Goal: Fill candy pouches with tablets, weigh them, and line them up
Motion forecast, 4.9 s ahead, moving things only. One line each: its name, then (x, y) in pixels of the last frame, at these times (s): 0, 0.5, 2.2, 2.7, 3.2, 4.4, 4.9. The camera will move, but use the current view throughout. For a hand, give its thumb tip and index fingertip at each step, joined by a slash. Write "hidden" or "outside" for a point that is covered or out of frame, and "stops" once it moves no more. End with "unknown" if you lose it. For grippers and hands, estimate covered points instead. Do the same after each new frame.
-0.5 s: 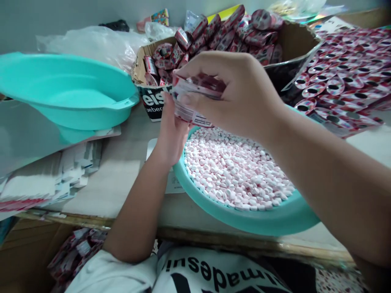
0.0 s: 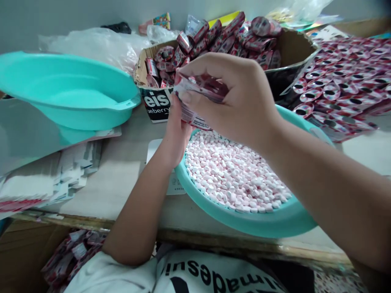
pink printed candy pouch: (197, 101) (200, 88) (151, 128) (156, 143) stops
left hand: (171, 93)/(205, 78) (176, 90)/(213, 94) (146, 132)/(146, 123) (157, 149)/(157, 127) (140, 126)/(142, 129) (137, 124)/(136, 115) (134, 124)/(135, 118)
right hand: (186, 93)/(178, 85) (204, 68)/(192, 53) unknown

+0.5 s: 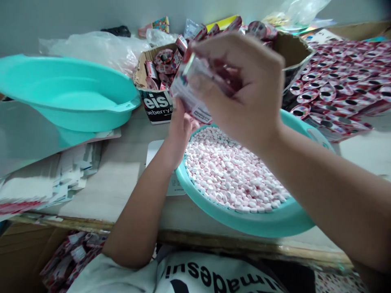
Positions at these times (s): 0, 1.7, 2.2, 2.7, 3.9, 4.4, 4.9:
pink printed candy pouch: (199, 90) (150, 129) (156, 144) stops
left hand: (175, 92)/(211, 95) (146, 133)/(146, 124) (156, 149)/(157, 128) (140, 127)/(142, 130) (137, 125)/(136, 117) (133, 125)/(135, 120) (150, 149)/(152, 143)

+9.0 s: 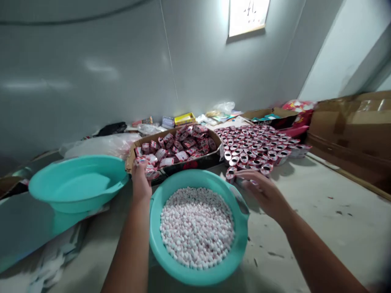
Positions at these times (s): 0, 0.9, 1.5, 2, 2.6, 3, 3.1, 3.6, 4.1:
pink printed candy pouch: (145, 165) (178, 205) (180, 212) (177, 205) (176, 198) (175, 201) (176, 200) (178, 205) (177, 206)
left hand: (145, 165)/(151, 160) (174, 211)/(177, 197) (172, 219)/(181, 208) (176, 214)/(177, 204) (171, 210)/(173, 198) (172, 208)/(172, 198) (172, 209)/(172, 198) (173, 212)/(174, 202) (174, 211)/(175, 204)
right hand: (246, 182)/(238, 178) (206, 247)/(196, 229) (194, 221)/(189, 215) (179, 212)/(177, 203) (206, 234)/(191, 194) (203, 272)/(187, 222) (201, 269)/(188, 226) (194, 229)/(192, 218) (178, 212)/(175, 205)

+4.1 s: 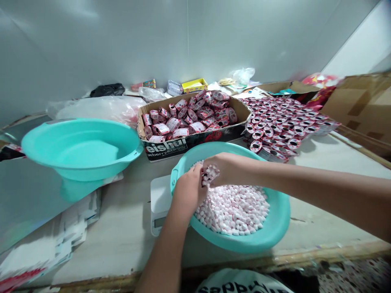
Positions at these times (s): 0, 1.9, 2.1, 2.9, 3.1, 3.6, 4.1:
right hand: (213, 184)/(206, 176) (224, 188)/(209, 172) (240, 208)/(215, 173) (226, 201)/(222, 194) (216, 184)/(210, 176) (218, 180)/(213, 167) (207, 175)/(204, 178)

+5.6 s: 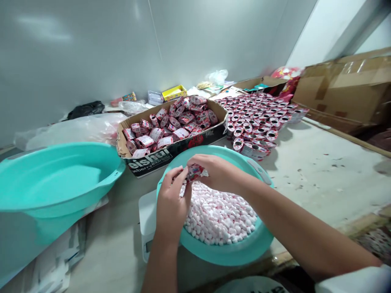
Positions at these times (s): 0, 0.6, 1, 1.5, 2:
pink printed candy pouch: (192, 173) (186, 168) (189, 165) (188, 168) (180, 174)
left hand: (189, 182)/(189, 169) (181, 184)/(186, 177) (188, 179)/(178, 163) (184, 180)/(182, 174) (189, 184)/(173, 165)
right hand: (197, 177)/(189, 170) (201, 171)/(187, 163) (202, 165)/(191, 160) (199, 165)/(188, 161) (188, 177)/(182, 168)

